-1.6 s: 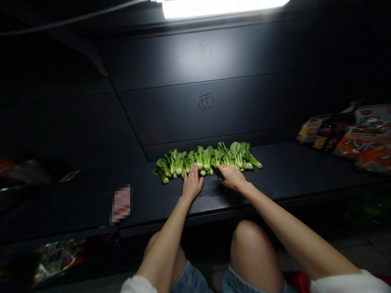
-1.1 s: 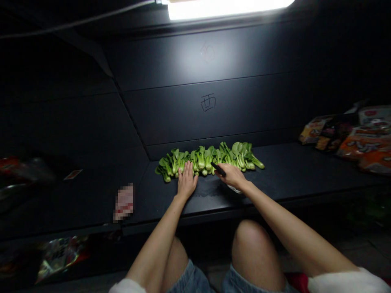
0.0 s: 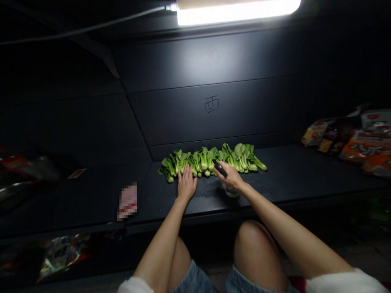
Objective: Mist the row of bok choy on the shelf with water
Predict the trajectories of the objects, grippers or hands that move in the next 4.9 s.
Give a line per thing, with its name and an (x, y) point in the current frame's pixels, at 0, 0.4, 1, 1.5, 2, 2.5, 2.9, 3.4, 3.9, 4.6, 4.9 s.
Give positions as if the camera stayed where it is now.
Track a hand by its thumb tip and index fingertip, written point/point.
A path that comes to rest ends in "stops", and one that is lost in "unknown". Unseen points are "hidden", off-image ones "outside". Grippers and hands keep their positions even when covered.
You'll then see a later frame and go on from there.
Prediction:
clear spray bottle with black nozzle: (223, 172) (218, 174) (218, 173) (217, 173) (214, 175) (210, 177) (209, 177) (205, 176) (203, 177) (201, 179) (199, 179)
left hand: (195, 178)/(192, 166) (195, 178)/(192, 166) (195, 178)/(192, 167) (195, 178)/(192, 167) (194, 178)/(191, 166) (183, 178)/(179, 167) (183, 178)/(179, 168) (182, 178)/(176, 168) (182, 178)/(176, 169) (181, 178)/(175, 169) (178, 177)/(170, 170)
right hand: (213, 168)/(216, 170) (209, 172)/(213, 172) (209, 172)/(213, 172) (208, 172)/(212, 172) (206, 174)/(210, 173) (203, 175)/(208, 174) (202, 176)/(206, 173) (198, 175)/(203, 174) (196, 176)/(201, 174) (193, 177)/(199, 176) (191, 178)/(197, 176)

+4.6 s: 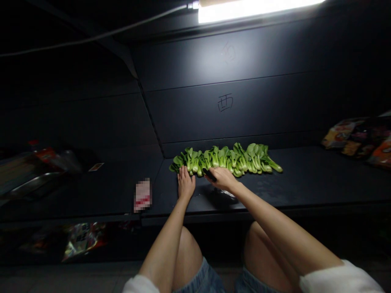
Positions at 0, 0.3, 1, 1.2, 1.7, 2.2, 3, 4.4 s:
clear spray bottle with black nozzle: (213, 177) (211, 177) (205, 178) (204, 179) (201, 180) (199, 180) (200, 180) (211, 176)
left hand: (192, 176)/(186, 166) (189, 175)/(181, 167) (187, 177)/(181, 169) stops
right hand: (205, 175)/(211, 175) (203, 176)/(208, 174) (198, 176)/(203, 175) (197, 178)/(202, 176) (194, 179)/(198, 176) (193, 179)/(197, 175) (193, 178)/(198, 175) (205, 174)/(209, 173)

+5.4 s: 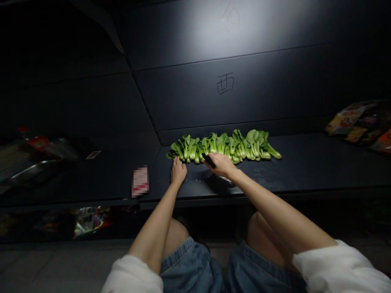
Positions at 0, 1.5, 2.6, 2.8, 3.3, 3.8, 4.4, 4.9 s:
clear spray bottle with black nozzle: (211, 163) (222, 160) (229, 160) (230, 160) (232, 160) (235, 159) (241, 159) (239, 160)
left hand: (183, 164)/(180, 156) (196, 161)/(189, 150) (198, 162)/(194, 150) (198, 162)/(195, 151) (198, 162)/(195, 151) (203, 161)/(200, 150) (214, 162)/(213, 149) (214, 162)/(213, 149)
right hand: (204, 162)/(209, 160) (215, 158)/(220, 157) (222, 158)/(226, 158) (223, 158)/(228, 158) (225, 157)/(229, 158) (229, 157)/(233, 156) (234, 156)/(237, 155) (232, 158)/(235, 156)

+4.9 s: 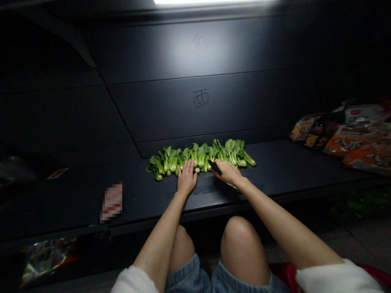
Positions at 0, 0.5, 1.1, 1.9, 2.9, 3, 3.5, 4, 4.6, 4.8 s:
clear spray bottle with black nozzle: (218, 169) (220, 168) (225, 167) (234, 166) (237, 165) (236, 164) (231, 165) (224, 168) (218, 171) (215, 172)
right hand: (211, 169)/(215, 166) (213, 166)/(217, 164) (219, 165)/(224, 164) (227, 162)/(232, 162) (231, 161)/(236, 163) (230, 161)/(236, 163) (225, 162)/(230, 163) (218, 166)/(223, 166) (212, 170)/(216, 169) (208, 172)/(212, 170)

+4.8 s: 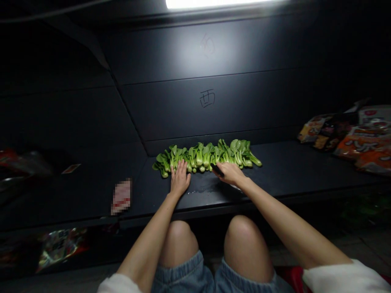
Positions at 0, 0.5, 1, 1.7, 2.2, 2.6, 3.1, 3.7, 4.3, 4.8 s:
clear spray bottle with black nozzle: (220, 172) (217, 172) (215, 173) (210, 174) (206, 175) (204, 175) (199, 176) (193, 177) (187, 177) (184, 179)
left hand: (188, 174)/(188, 162) (187, 174)/(185, 164) (187, 175)/(185, 164) (178, 172)/(177, 162) (177, 174)/(173, 164) (177, 175)/(174, 164) (177, 175)/(172, 164) (172, 174)/(168, 166) (170, 175)/(166, 166) (169, 177)/(166, 166)
right hand: (214, 171)/(218, 169) (210, 171)/(215, 170) (208, 171)/(214, 170) (203, 173)/(209, 170) (199, 174)/(205, 171) (198, 174)/(204, 172) (193, 175)/(198, 173) (187, 176)/(192, 173) (182, 177)/(188, 174) (177, 178)/(183, 175)

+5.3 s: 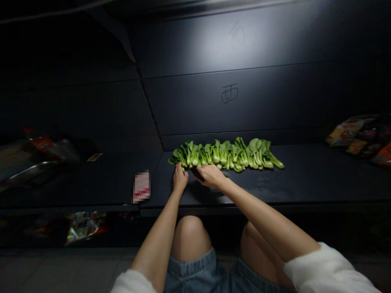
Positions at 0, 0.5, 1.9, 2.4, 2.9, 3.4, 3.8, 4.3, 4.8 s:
clear spray bottle with black nozzle: (200, 177) (203, 177) (218, 173) (224, 173) (229, 171) (236, 172) (241, 167) (247, 167) (250, 166)
left hand: (184, 172)/(182, 161) (184, 172)/(182, 161) (187, 173)/(183, 160) (189, 173)/(186, 160) (191, 172)/(190, 158) (204, 172)/(203, 158) stops
right hand: (195, 175)/(199, 173) (198, 176)/(201, 172) (212, 172)/(217, 168) (218, 171)/(222, 167) (223, 170)/(227, 167) (229, 170)/(233, 167) (232, 164)/(233, 160) (238, 160)/(238, 160) (242, 159)/(242, 163)

